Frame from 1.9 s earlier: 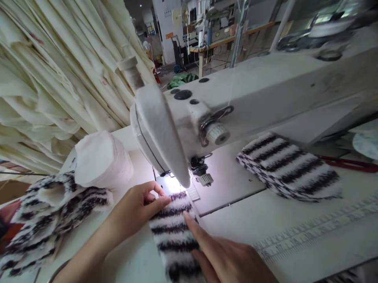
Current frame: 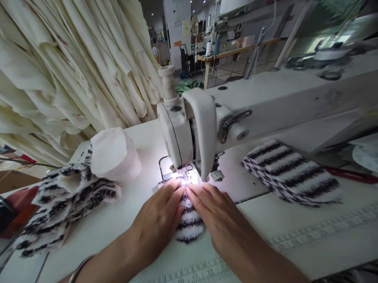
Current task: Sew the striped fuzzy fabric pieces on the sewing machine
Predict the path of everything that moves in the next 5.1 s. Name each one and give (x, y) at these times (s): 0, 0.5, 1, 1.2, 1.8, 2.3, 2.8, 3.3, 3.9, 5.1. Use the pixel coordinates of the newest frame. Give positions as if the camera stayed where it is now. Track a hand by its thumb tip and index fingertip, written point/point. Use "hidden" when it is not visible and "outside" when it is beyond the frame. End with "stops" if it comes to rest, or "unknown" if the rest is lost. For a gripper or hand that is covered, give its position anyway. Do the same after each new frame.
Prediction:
black-and-white striped fuzzy fabric piece: (188, 212) (183, 209) (185, 208) (185, 205) (176, 184) (173, 179) (172, 188) (177, 200) (186, 197) (167, 167)
left hand: (178, 204)/(187, 190) (173, 222)/(176, 230) (183, 228)/(194, 225) (188, 233)/(199, 229) (172, 197)/(187, 194) (175, 190)/(181, 184) (171, 190)/(179, 188) (174, 195)/(183, 188) (183, 201)/(187, 194) (175, 181)/(180, 178)
right hand: (209, 207)/(186, 192) (210, 215)/(198, 224) (217, 261)/(194, 236) (216, 268)/(194, 238) (205, 221)/(183, 202) (206, 193)/(189, 191) (201, 221)/(182, 198) (198, 216)/(180, 193) (218, 199)/(191, 190) (213, 205)/(189, 190)

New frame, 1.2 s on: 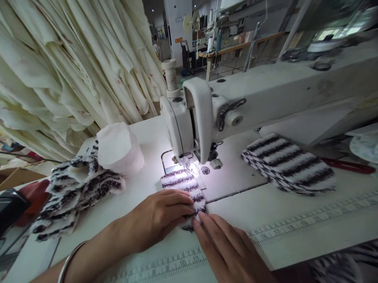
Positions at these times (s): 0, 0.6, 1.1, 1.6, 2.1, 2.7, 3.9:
black-and-white striped fuzzy fabric piece: (187, 193) (177, 175) (175, 170) (174, 179) (179, 190) (187, 187) (170, 160)
left hand: (190, 217)/(200, 214) (174, 186)/(189, 183) (177, 181)/(183, 175) (173, 180)/(181, 179) (176, 185)/(185, 178) (184, 191)/(189, 184) (177, 173)/(182, 170)
right hand: (215, 247)/(195, 223) (205, 207)/(185, 191) (207, 183)/(190, 182) (202, 207)/(183, 188) (199, 204)/(182, 184) (218, 188)/(192, 181) (213, 194)/(191, 181)

